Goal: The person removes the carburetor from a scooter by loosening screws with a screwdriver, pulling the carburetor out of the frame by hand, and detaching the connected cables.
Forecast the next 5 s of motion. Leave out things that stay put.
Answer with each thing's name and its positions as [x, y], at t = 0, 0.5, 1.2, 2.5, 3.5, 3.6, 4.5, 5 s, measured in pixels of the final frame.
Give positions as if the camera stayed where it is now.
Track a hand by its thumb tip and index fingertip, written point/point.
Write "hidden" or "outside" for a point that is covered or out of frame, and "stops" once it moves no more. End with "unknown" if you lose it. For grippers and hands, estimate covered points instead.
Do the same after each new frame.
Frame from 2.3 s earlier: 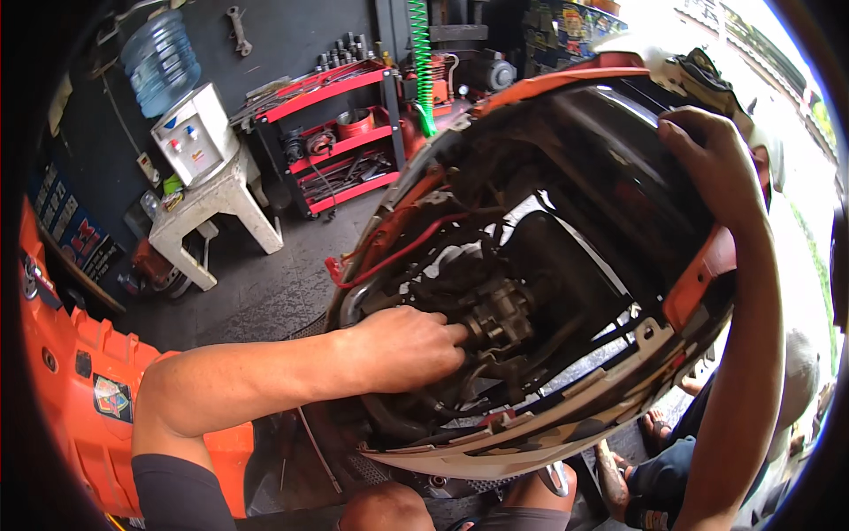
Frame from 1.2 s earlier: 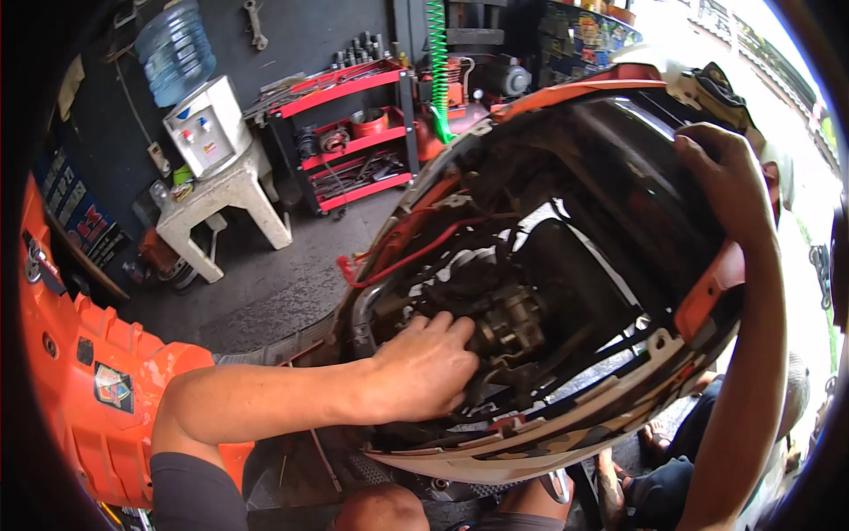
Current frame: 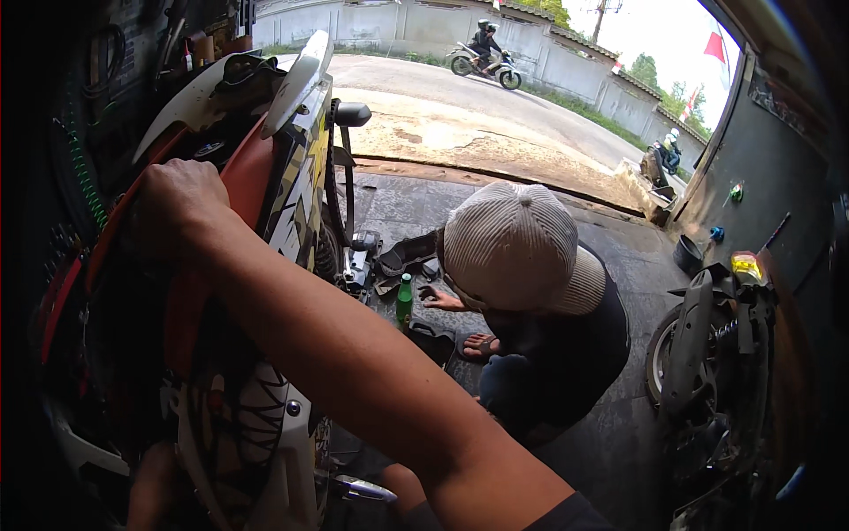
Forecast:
left hand: [184, 473]/[184, 453] [189, 467]/[181, 458] [229, 486]/[225, 474] [212, 481]/[195, 454] [211, 474]/[195, 463] [210, 474]/[195, 454] [204, 479]/[184, 447] [205, 474]/[184, 433]
right hand: [149, 232]/[164, 214] [140, 224]/[159, 212] [182, 188]/[194, 179] [177, 195]/[190, 182] [169, 201]/[185, 187] [170, 199]/[186, 185] [164, 202]/[181, 176] [163, 213]/[180, 196]

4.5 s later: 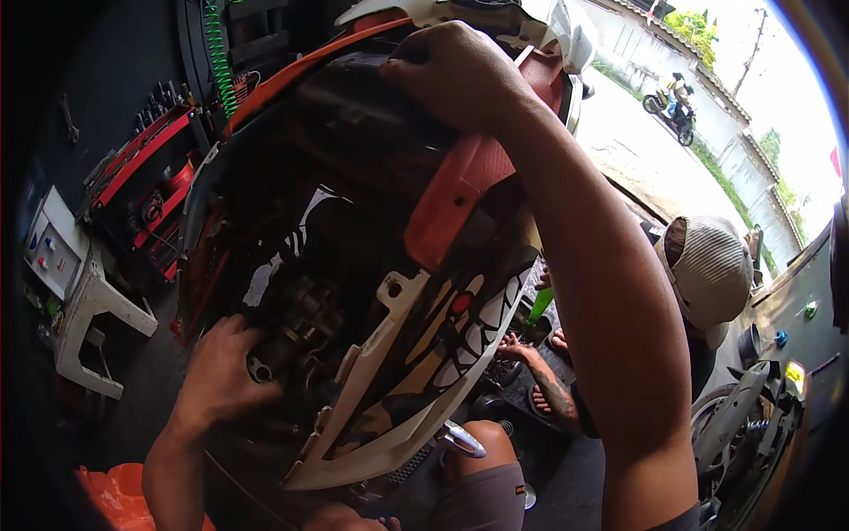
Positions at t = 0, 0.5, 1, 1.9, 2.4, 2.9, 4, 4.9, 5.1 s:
metal carburetor: [305, 319] [296, 328] [307, 330] [313, 325] [306, 315] [306, 326] [306, 326] [359, 386] [353, 378]
red-handled screwdriver: hidden hidden hidden hidden hidden hidden [310, 274] [346, 321] [348, 348]
left hand: [274, 383]/[261, 340] [273, 377]/[263, 324] [291, 385]/[280, 333] [299, 341]/[281, 323] [294, 318]/[281, 305] [247, 501]/[221, 486] [335, 471]/[282, 346] [363, 369]/[330, 348] [362, 392]/[323, 361]
right hand: [387, 71]/[404, 57] [378, 81]/[394, 76] [394, 89]/[408, 83] [425, 56]/[430, 53] unknown

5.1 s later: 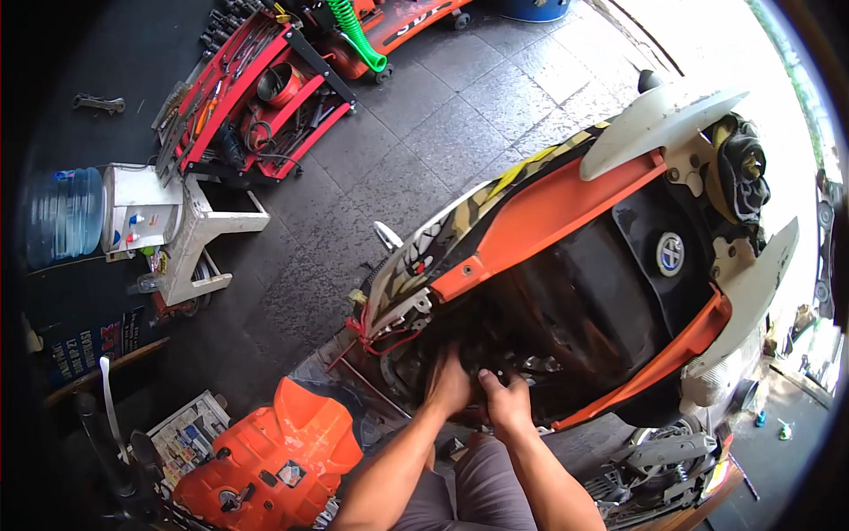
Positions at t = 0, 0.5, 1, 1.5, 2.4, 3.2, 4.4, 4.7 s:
metal carburetor: [486, 361] [494, 366] [482, 372] [490, 380] [486, 386] [483, 380] [447, 382] [441, 386]
red-handled screwdriver: [499, 378] [485, 457] [433, 430] [405, 413] stops
left hand: [491, 378]/[467, 341] [491, 372]/[474, 332] [465, 364]/[465, 350] [468, 377]/[461, 368] [477, 392]/[470, 378] [473, 388]/[467, 377] [442, 377]/[438, 359] [430, 382]/[431, 353]
right hand: [481, 373]/[489, 360] [480, 473]/[486, 456] [403, 411]/[406, 401] [449, 451]/[448, 437] [480, 404]/[491, 369] [475, 391]/[489, 363] [458, 395]/[473, 360] [458, 397]/[473, 363]

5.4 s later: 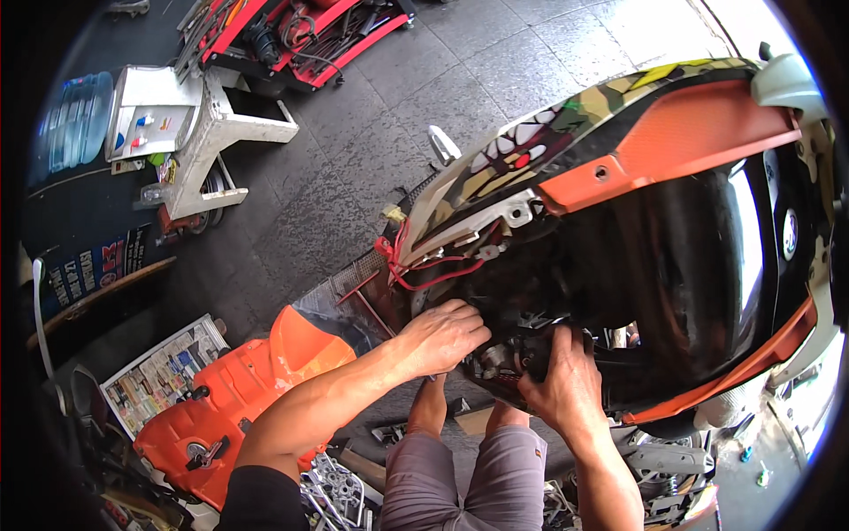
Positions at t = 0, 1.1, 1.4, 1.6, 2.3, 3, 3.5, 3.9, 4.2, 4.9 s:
metal carburetor: [511, 354] [517, 348] [516, 358] [505, 367] [483, 401] [477, 401] [473, 400] [466, 400] [469, 403] [479, 406]
left hand: [468, 345]/[483, 335] [498, 380]/[486, 357] [503, 385]/[497, 344] [495, 389]/[486, 365] [479, 415]/[467, 397] [446, 411]/[461, 395] [417, 400]/[433, 392] [370, 367]/[408, 354] [470, 419]/[476, 387] [475, 422]/[479, 398]
right hand: [527, 378]/[556, 336] [545, 357]/[564, 316] [527, 375]/[546, 328] [517, 388]/[527, 337] [466, 441]/[464, 416] [419, 438]/[429, 415] [404, 436]/[415, 408] [390, 446]/[400, 412] [395, 448]/[403, 424] [407, 471]/[412, 452]

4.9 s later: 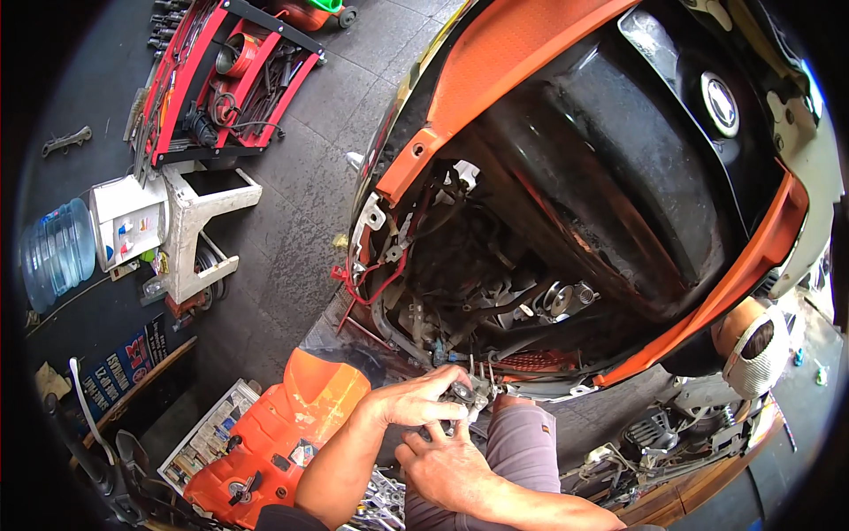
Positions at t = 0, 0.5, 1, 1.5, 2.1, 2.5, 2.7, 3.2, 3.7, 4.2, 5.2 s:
red-handled screwdriver: [430, 369] [430, 369] [430, 369] [430, 369] hidden hidden hidden [518, 360] stops
left hand: [464, 412]/[469, 388] [472, 410]/[470, 387] [476, 423]/[472, 394] [479, 418]/[479, 388] [480, 426]/[475, 390] [478, 431]/[474, 389] [470, 429]/[468, 389] [466, 416]/[465, 385] [470, 418]/[469, 385] [468, 416]/[467, 386] [475, 416]/[452, 383]
right hand: [412, 471]/[413, 452] [434, 503]/[416, 453] [673, 195]/[669, 174] [642, 367]/[638, 354] [457, 417]/[463, 408] [447, 418]/[453, 403] [460, 443]/[466, 423] [551, 276]/[533, 291] [562, 273]/[544, 295] [558, 281]/[543, 294] [551, 290]/[552, 281]

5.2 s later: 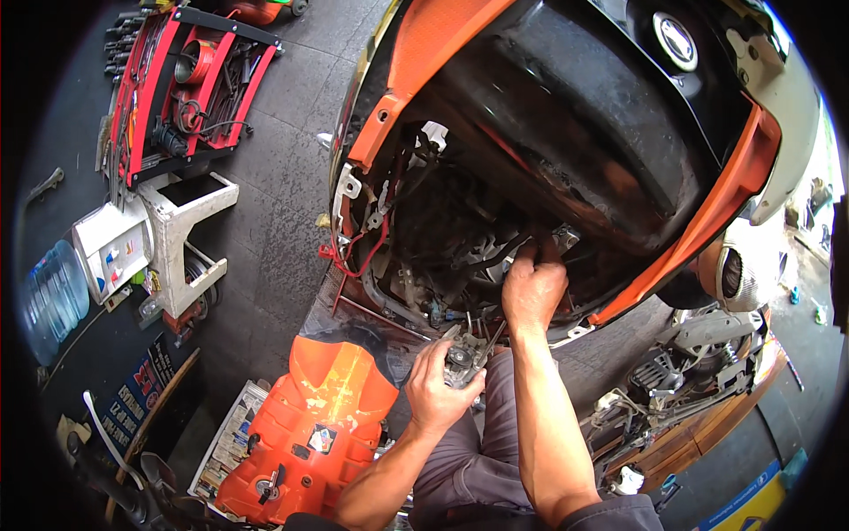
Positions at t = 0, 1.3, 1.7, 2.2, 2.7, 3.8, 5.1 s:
red-handled screwdriver: [511, 308] [504, 306] [505, 304] [502, 305] [504, 307] [507, 308] [502, 259]
right hand: [533, 236]/[533, 228] [534, 231]/[518, 247] [538, 231]/[519, 248] [532, 230]/[523, 227] [531, 235]/[523, 226] [541, 234]/[522, 231] [502, 253]/[519, 256]

